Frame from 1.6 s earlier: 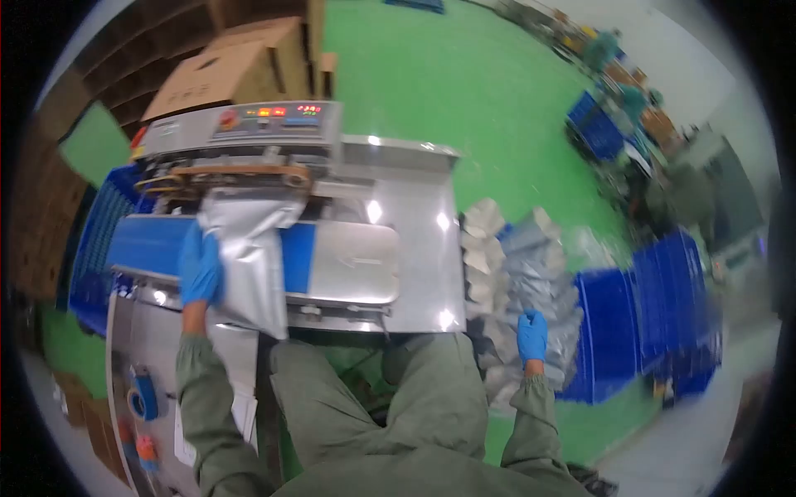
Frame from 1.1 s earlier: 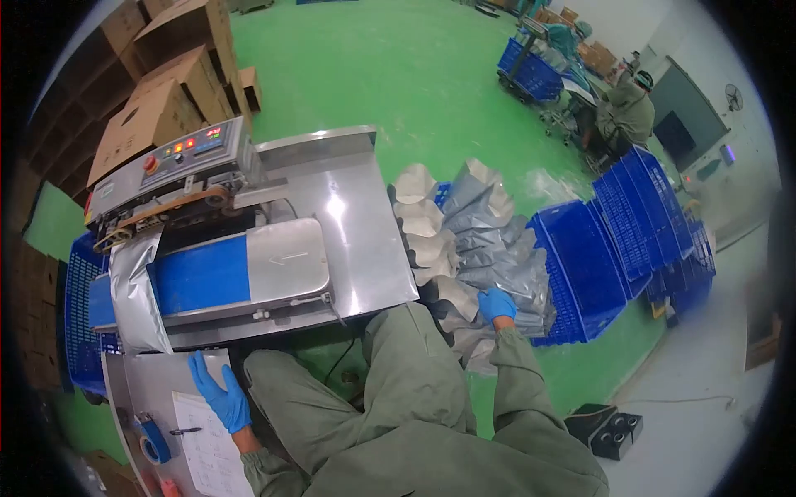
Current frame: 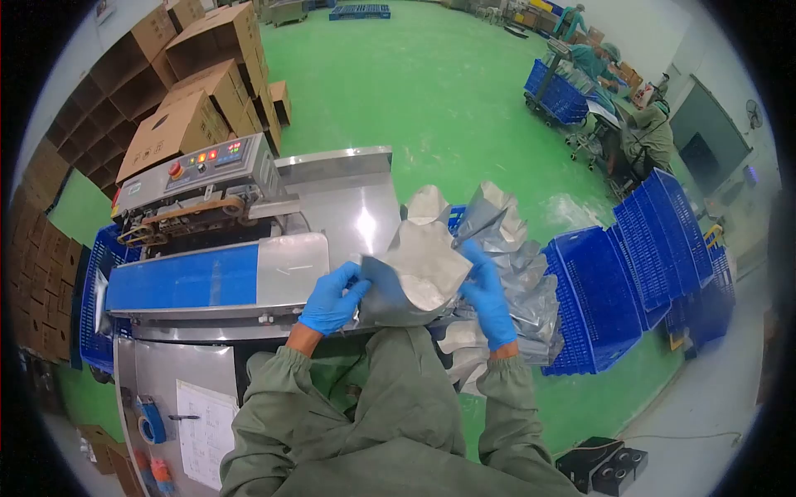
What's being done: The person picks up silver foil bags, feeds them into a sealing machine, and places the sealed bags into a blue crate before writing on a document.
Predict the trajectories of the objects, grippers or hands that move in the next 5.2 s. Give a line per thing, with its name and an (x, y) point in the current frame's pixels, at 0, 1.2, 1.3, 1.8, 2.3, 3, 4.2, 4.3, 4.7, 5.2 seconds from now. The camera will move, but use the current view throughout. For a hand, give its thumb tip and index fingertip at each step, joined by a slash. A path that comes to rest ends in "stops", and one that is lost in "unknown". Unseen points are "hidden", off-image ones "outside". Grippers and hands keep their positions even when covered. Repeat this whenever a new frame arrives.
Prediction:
silver foil bag: (414, 276) (262, 265) (256, 264) (197, 279) (67, 306) (67, 306) (67, 306) (67, 306) (67, 306) hidden
silver foil bag: (437, 295) (437, 295) (437, 295) (437, 295) (456, 297) (396, 276) (284, 257) (289, 267) (278, 269) (223, 286)
left hand: (368, 283)/(366, 278) (238, 228)/(243, 236) (232, 226)/(238, 235) (181, 251)/(170, 245) (217, 307)/(187, 283) (380, 281)/(373, 268) (244, 233)/(252, 236) (247, 236)/(255, 241) (236, 234)/(240, 237) (174, 245)/(175, 246)
right hand: (470, 275)/(472, 257) (318, 221)/(318, 232) (313, 222)/(312, 232) (461, 270)/(476, 266) (478, 277)/(480, 277) (464, 253)/(463, 247) (353, 225)/(353, 232) (341, 226)/(342, 233) (319, 221)/(317, 228) (448, 249)/(453, 247)

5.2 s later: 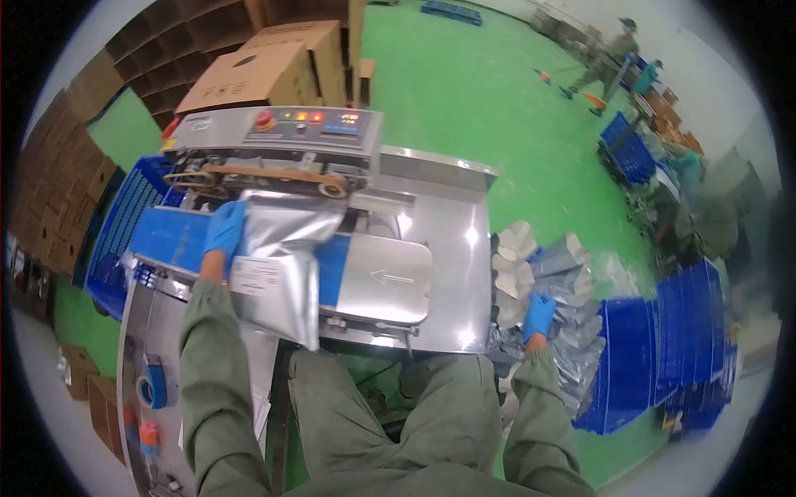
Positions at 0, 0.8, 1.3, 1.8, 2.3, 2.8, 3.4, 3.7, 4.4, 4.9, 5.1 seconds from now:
silver foil bag: (281, 265) (123, 259) (123, 259) (123, 259) (123, 259) (123, 259) (123, 259) (123, 259) (123, 259) hidden hidden
silver foil bag: (511, 313) (529, 297) (562, 315) (500, 310) (492, 296) (393, 274) (303, 268) (127, 250) stops
silver foil bag: (514, 278) (514, 278) (514, 278) (514, 278) (514, 278) (514, 278) (514, 278) (510, 285) (576, 301) (534, 335) (521, 325)
left hand: (240, 206)/(238, 206) (248, 312)/(241, 282) (470, 328)/(470, 292) (466, 316)/(467, 308) (420, 269)/(429, 267) (345, 219)/(350, 226) (253, 199)/(255, 209) (233, 279)/(210, 254) (457, 340)/(460, 312) (471, 319)/(468, 314) (463, 331)/(461, 325)
right hand: (528, 291)/(531, 290) (548, 296)/(544, 300) (604, 287)/(598, 295) (550, 321)/(551, 310) (581, 298)/(574, 300) (459, 239)/(452, 253) (529, 281)/(537, 278) (515, 299)/(521, 300) (609, 284)/(607, 289) (570, 323)/(561, 326) (570, 321)/(564, 310)

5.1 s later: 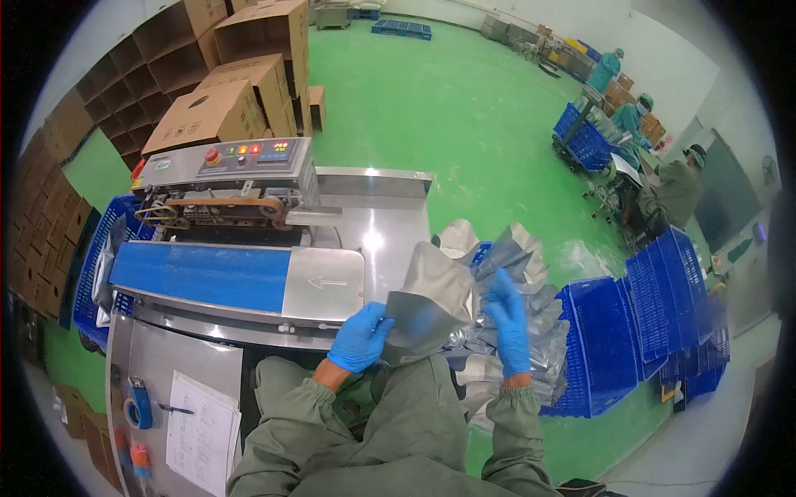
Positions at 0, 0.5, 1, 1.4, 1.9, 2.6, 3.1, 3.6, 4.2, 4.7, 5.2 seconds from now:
silver foil bag: (429, 304) (419, 312) (351, 280) (320, 286) (236, 298) (106, 290) stops
silver foil bag: (458, 239) (458, 239) (458, 239) (458, 239) (458, 239) (460, 228) (417, 290) (426, 287) (370, 256) (326, 276) (264, 278)
left hand: (391, 322)/(389, 316) (351, 316)/(356, 302) (287, 232)/(294, 246) (263, 229)/(268, 242) (197, 228)/(193, 229) (257, 285)/(252, 259) (410, 288)/(405, 259) (404, 303)/(386, 269) (301, 223)/(315, 224) (284, 230)/(289, 239) (214, 224)/(223, 236)
right hand: (499, 301)/(492, 292) (480, 295)/(473, 292) (395, 235)/(393, 250) (358, 233)/(352, 239) (469, 241)/(474, 240) (500, 212)/(494, 215) (476, 272)/(468, 276) (463, 285)/(464, 262) (454, 231)/(446, 242) (375, 237)/(371, 250) (341, 254)/(331, 261)

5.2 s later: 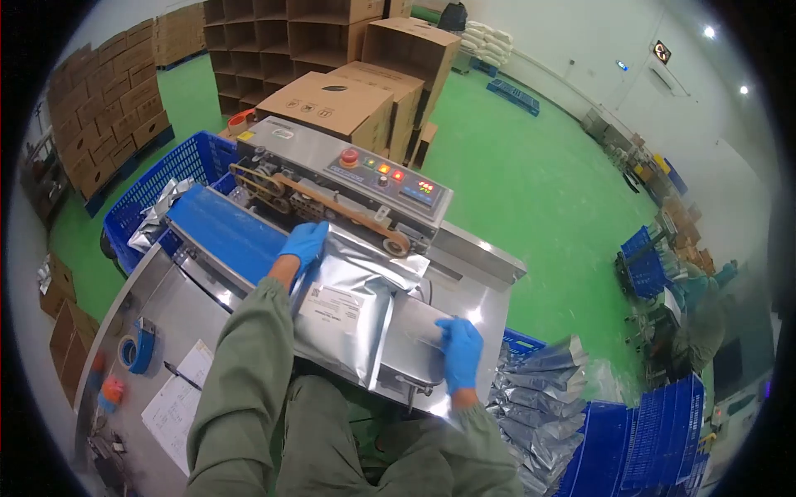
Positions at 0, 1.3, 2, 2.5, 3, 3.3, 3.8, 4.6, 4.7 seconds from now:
silver foil bag: (352, 304) (196, 206) (245, 356) (325, 466) (330, 459) (335, 482) (328, 475) (341, 469) (342, 470)
left hand: (324, 227)/(325, 243) (169, 219)/(174, 218) (197, 418)/(199, 377) outside/(272, 485) outside/(263, 491) (244, 465)/(227, 443) (330, 407)/(317, 405) (344, 412)/(344, 402) (344, 413)/(343, 403)
right hand: (454, 323)/(441, 325) (457, 431)/(458, 436) (417, 448)/(409, 435) outside/(432, 471) outside/(278, 484) (307, 496)/(305, 474) (388, 459)/(385, 462) (398, 464)/(396, 467) (391, 460)/(390, 463)

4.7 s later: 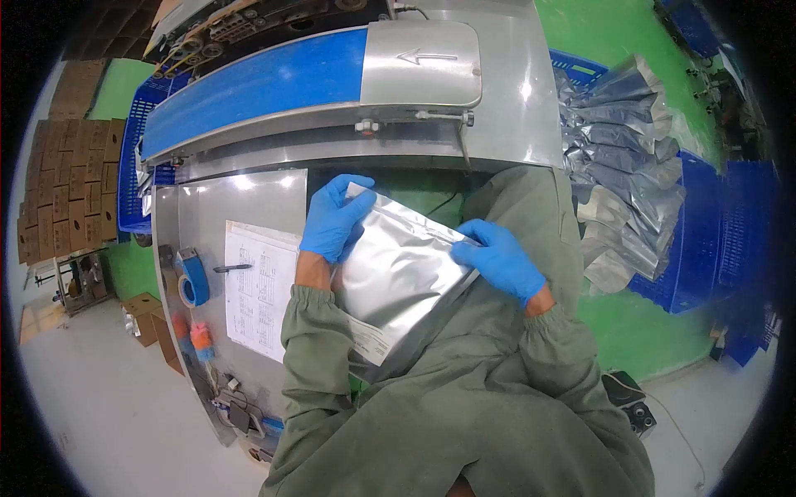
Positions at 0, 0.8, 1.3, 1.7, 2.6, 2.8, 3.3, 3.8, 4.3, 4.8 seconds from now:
silver foil bag: (396, 276) (380, 275) (389, 283) (392, 282) (404, 274) (405, 274) (398, 278) stops
right hand: (456, 239)/(460, 245) (442, 239)/(456, 247) (487, 261)/(493, 262) (490, 263)/(494, 271) (494, 265)/(499, 266) (496, 265)/(500, 266) (505, 258)/(505, 272) (513, 245)/(506, 255) (514, 247)/(507, 220) (516, 244)/(504, 227)

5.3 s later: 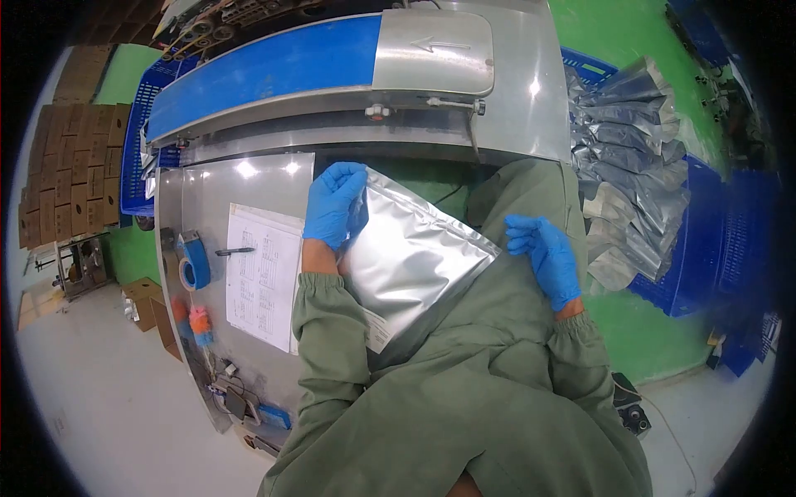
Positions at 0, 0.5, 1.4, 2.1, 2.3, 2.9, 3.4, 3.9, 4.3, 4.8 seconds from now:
silver foil bag: (407, 261) (385, 271) (269, 84) (145, 143) stops
silver foil bag: (608, 204) (608, 204) (608, 204) (608, 204) (604, 202) (679, 106) (606, 108) (635, 49) (441, 33) (438, 46)
left hand: (363, 177)/(361, 170) (353, 308)/(332, 267) (298, 109)/(282, 100) (363, 236)/(332, 211) (376, 260)/(348, 227) (629, 110)/(610, 59) (558, 99)/(549, 83) outside outside/(364, 5) (364, 1)/(374, 10)
right hand: (544, 220)/(516, 221) (462, 253)/(466, 253) (611, 239)/(600, 229) (653, 241)/(657, 237) (624, 210)/(625, 218) (749, 139)/(739, 141) (672, 131)/(674, 111) (723, 90)/(714, 89) (518, 1)/(515, 19) (512, 9)/(508, 23)

